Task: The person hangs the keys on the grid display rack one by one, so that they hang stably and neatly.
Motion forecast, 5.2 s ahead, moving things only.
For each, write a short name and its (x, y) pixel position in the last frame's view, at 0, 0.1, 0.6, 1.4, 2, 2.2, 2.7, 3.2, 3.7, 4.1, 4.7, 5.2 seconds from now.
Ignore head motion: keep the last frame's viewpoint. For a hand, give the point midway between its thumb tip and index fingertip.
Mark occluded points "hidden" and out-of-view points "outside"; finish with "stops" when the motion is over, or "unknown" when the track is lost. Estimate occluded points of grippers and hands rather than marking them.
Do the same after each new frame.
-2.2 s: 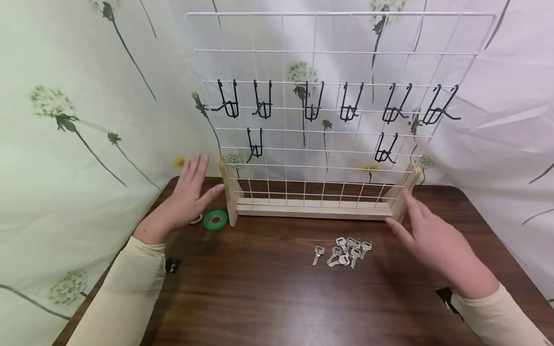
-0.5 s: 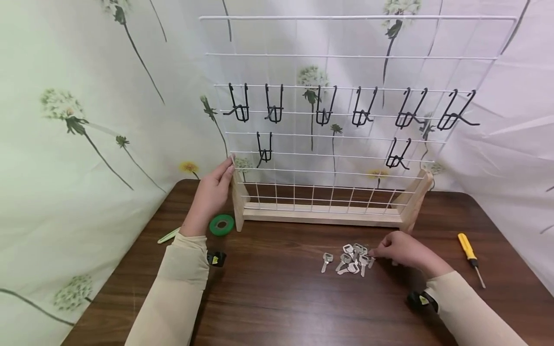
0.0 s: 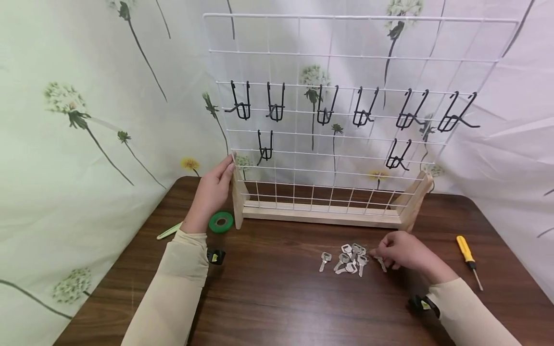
silver key: (380, 260) (382, 258) (348, 226) (232, 136) (230, 125) (233, 122) stops
right hand: (366, 255) (367, 251) (332, 213) (214, 125) (215, 113) (219, 112) (229, 142) (314, 186) (327, 237) (316, 254) (318, 260) (313, 263)

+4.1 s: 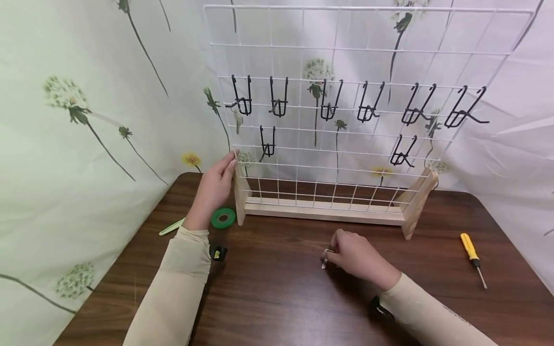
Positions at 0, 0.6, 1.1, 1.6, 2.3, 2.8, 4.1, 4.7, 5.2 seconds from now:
silver key: (325, 259) (325, 259) (324, 259) (325, 259) (320, 255) (297, 231) (264, 177) (265, 175) (264, 168)
right hand: (318, 252) (320, 257) (315, 260) (310, 254) (304, 248) (282, 229) (246, 168) (248, 166) (249, 160)

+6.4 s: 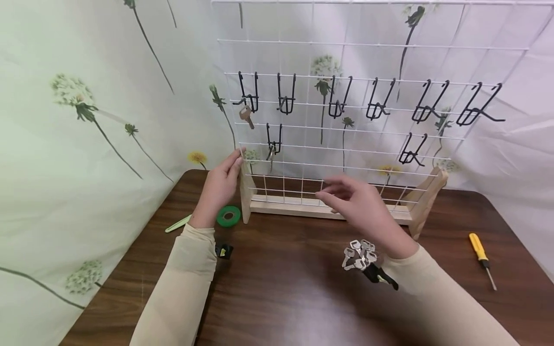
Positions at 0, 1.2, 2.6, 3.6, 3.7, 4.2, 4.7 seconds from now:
silver key: (348, 256) (349, 258) (343, 253) (335, 245) (333, 240) (315, 192) (298, 162)
right hand: (307, 188) (341, 257) (334, 253) (322, 239) (320, 234) (299, 193) (280, 159)

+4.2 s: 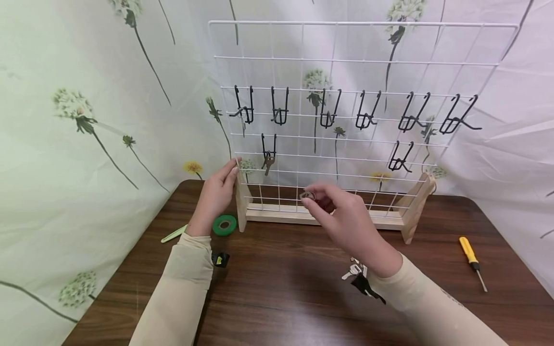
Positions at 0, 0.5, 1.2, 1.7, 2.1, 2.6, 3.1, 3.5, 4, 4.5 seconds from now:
silver key: (308, 197) (292, 168) (275, 137) (271, 130) (271, 133) (275, 130) (277, 127) stops
right hand: (293, 199) (275, 166) (261, 127) (260, 126) (264, 127) (264, 128) (274, 144) (303, 165) (339, 203) (357, 235)

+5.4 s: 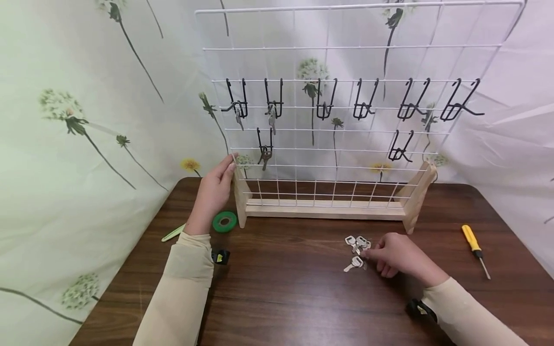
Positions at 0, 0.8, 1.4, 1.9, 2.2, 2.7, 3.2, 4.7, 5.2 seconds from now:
silver key: (364, 259) (365, 260) (365, 262) (366, 264) (365, 263) (359, 255) (348, 239) (326, 150) (323, 137)
right hand: (356, 260) (357, 260) (356, 260) (354, 261) (354, 260) (347, 251) (335, 233) (314, 147) (311, 132)

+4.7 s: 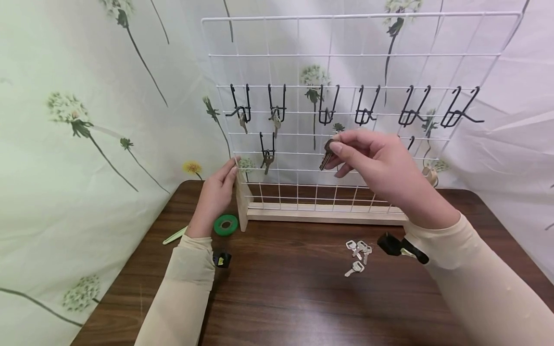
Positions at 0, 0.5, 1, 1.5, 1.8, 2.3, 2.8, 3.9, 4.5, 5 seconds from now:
silver key: (328, 155) (325, 142) (323, 143) (323, 142) (324, 140) (325, 138) (321, 135) (326, 127) stops
right hand: (317, 151) (314, 136) (310, 137) (310, 136) (310, 134) (311, 130) (312, 130) (338, 190) (347, 246) (345, 269)

